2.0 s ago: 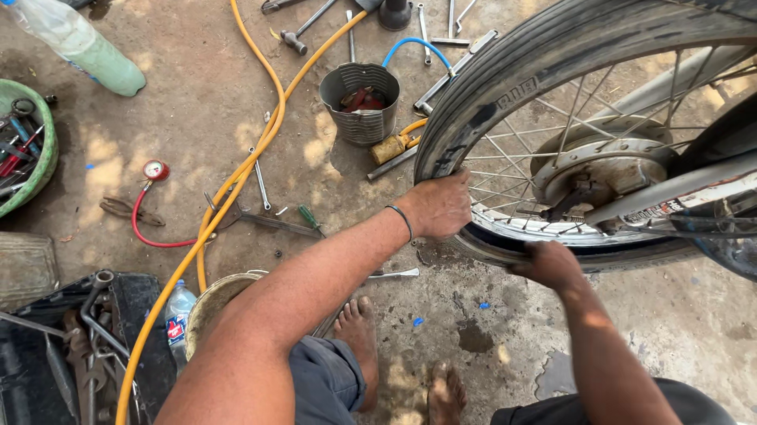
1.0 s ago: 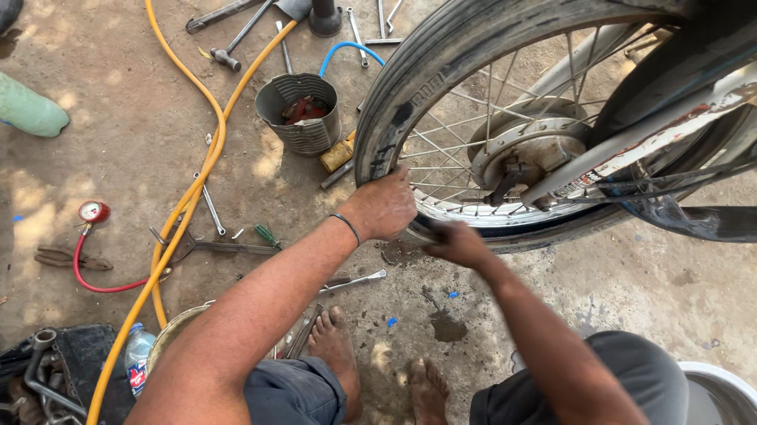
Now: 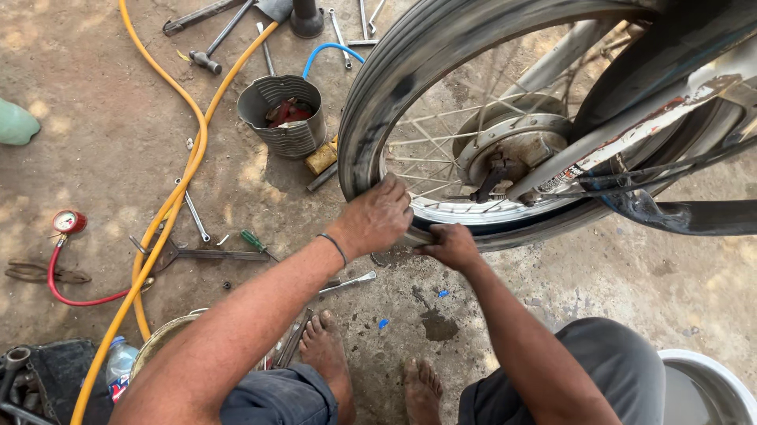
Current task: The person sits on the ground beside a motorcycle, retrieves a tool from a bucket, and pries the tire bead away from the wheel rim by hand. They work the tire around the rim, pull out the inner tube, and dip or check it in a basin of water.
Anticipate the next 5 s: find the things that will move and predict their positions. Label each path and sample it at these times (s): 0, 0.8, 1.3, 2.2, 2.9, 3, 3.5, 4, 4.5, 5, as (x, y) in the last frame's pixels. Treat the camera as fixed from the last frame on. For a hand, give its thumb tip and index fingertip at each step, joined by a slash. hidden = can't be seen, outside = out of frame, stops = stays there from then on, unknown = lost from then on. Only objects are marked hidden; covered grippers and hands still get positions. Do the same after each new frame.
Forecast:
spoked motorcycle wheel with black tire: (518, 144) (522, 141) (521, 142) (515, 141) (515, 143) (516, 141) (513, 145) (509, 144) (494, 163) (496, 159)
left hand: (403, 216)/(393, 210) (395, 202)/(378, 202) (399, 201)/(374, 205) (396, 206)/(381, 202) (389, 203)/(374, 199) (390, 202)/(373, 196) (388, 203)/(374, 196) (408, 224)/(400, 211) (405, 221)/(363, 211) (385, 205)/(363, 203)
right hand: (413, 254)/(427, 246) (435, 257)/(445, 246) (410, 251)/(415, 235) (391, 244)/(401, 229) (366, 224)/(370, 211) (389, 234)/(393, 225) (369, 233)/(374, 216) (387, 244)/(395, 236) (386, 242)/(388, 223) (369, 235)/(373, 217)

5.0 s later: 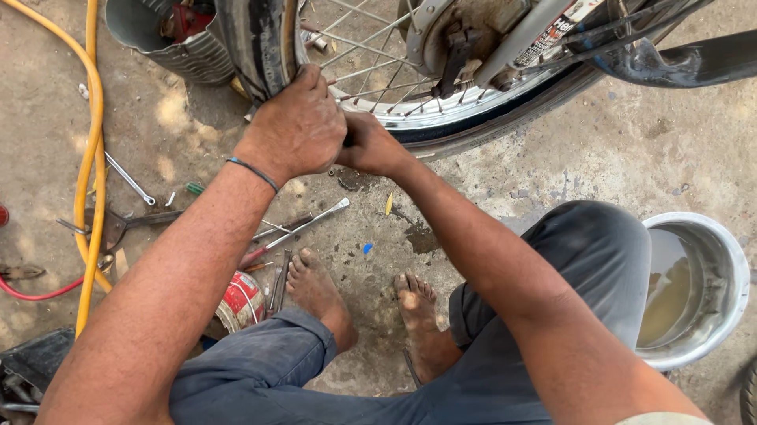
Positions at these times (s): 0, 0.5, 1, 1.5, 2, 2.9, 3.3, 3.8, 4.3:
spoked motorcycle wheel with black tire: (461, 33) (464, 25) (457, 42) (457, 37) (462, 28) (455, 35) (455, 44) stops
right hand: (329, 161)/(330, 138) (328, 158)/(334, 138) (338, 165)/(352, 143) (354, 174)/(369, 151) (384, 172)/(400, 160) (395, 175)/(413, 161) (361, 173)/(371, 152) (340, 165)/(345, 144) (327, 159)/(332, 140)

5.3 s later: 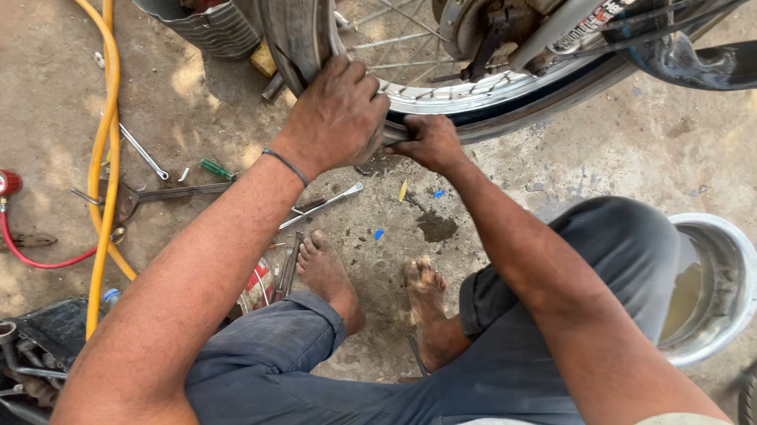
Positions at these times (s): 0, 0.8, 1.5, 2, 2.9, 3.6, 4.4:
spoked motorcycle wheel with black tire: (487, 24) (487, 26) (491, 19) outside outside outside outside
left hand: (376, 116)/(361, 104) (368, 81)/(332, 93) (369, 73)/(334, 89) (371, 79)/(357, 84) (367, 87)/(343, 94) (369, 84)/(351, 89) (374, 109)/(355, 114)
right hand: (384, 152)/(400, 143) (382, 159)/(400, 144) (373, 151)/(380, 137) (405, 158)/(415, 134) (335, 132)/(341, 113) (381, 153)/(388, 137) (363, 144)/(370, 128)

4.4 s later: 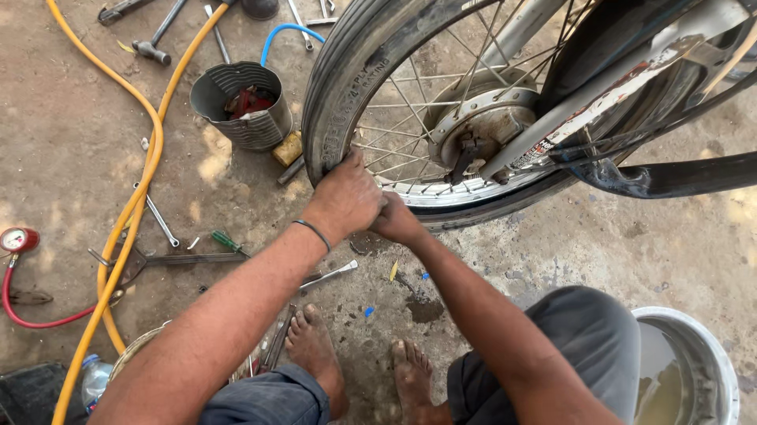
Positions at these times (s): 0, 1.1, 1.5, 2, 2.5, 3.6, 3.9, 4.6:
left hand: (373, 199)/(357, 202) (363, 206)/(347, 197) (366, 201)/(346, 198) (367, 200)/(348, 200) (368, 200)/(352, 200) (363, 199)/(348, 195) (378, 210)/(367, 202) (371, 195)/(365, 186)
right hand: (361, 227)/(367, 214) (349, 232)/(354, 215) (396, 243)/(410, 229) (399, 242)/(412, 224) (396, 241)/(404, 224) (384, 238)/(390, 226) (391, 238)/(407, 230) (375, 231)/(382, 220)

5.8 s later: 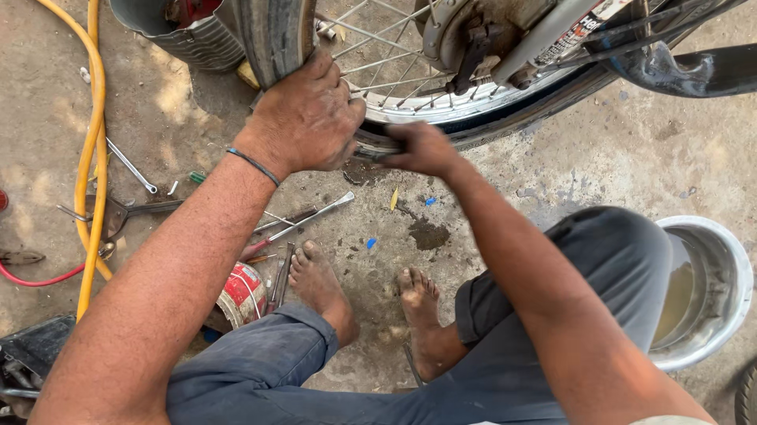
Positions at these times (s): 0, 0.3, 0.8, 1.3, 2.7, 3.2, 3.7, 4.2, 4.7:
left hand: (351, 133)/(330, 113) (353, 126)/(332, 111) (353, 130)/(334, 110) (360, 121)/(335, 111) (348, 123)/(334, 114) (349, 122)/(334, 110) (358, 116)/(334, 112) (361, 118)/(352, 107) (354, 101)/(341, 95)
right hand: (374, 164)/(384, 150) (334, 153)/(347, 136) (364, 167)/(379, 149) (393, 167)/(407, 151) (357, 164)/(368, 148) (340, 159)/(349, 140) (327, 145)/(336, 132) (383, 166)/(409, 150) (312, 139)/(316, 106)

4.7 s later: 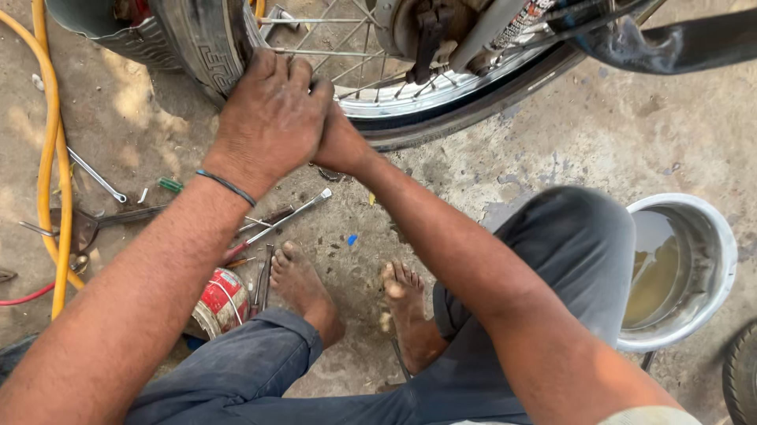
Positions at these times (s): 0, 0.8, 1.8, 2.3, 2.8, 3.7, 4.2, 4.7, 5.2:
spoked motorcycle wheel with black tire: (423, 24) (434, 20) (427, 21) (429, 24) (419, 21) (413, 30) (426, 10) outside outside
left hand: (314, 97)/(301, 91) (314, 106)/(289, 110) (323, 100)/(303, 92) (319, 128)/(316, 113) (303, 82)/(294, 69) (271, 81)/(257, 55) (248, 84)/(252, 54) (242, 188)/(235, 140) (301, 239)/(292, 194)
right hand: (277, 138)/(278, 103) (358, 162)/(371, 146) (312, 158)/(328, 138) (335, 159)/(349, 142) (247, 130)/(256, 81) (247, 120)/(244, 97) (499, 138)/(509, 115) (574, 270)/(581, 274) (572, 263)/(591, 264)

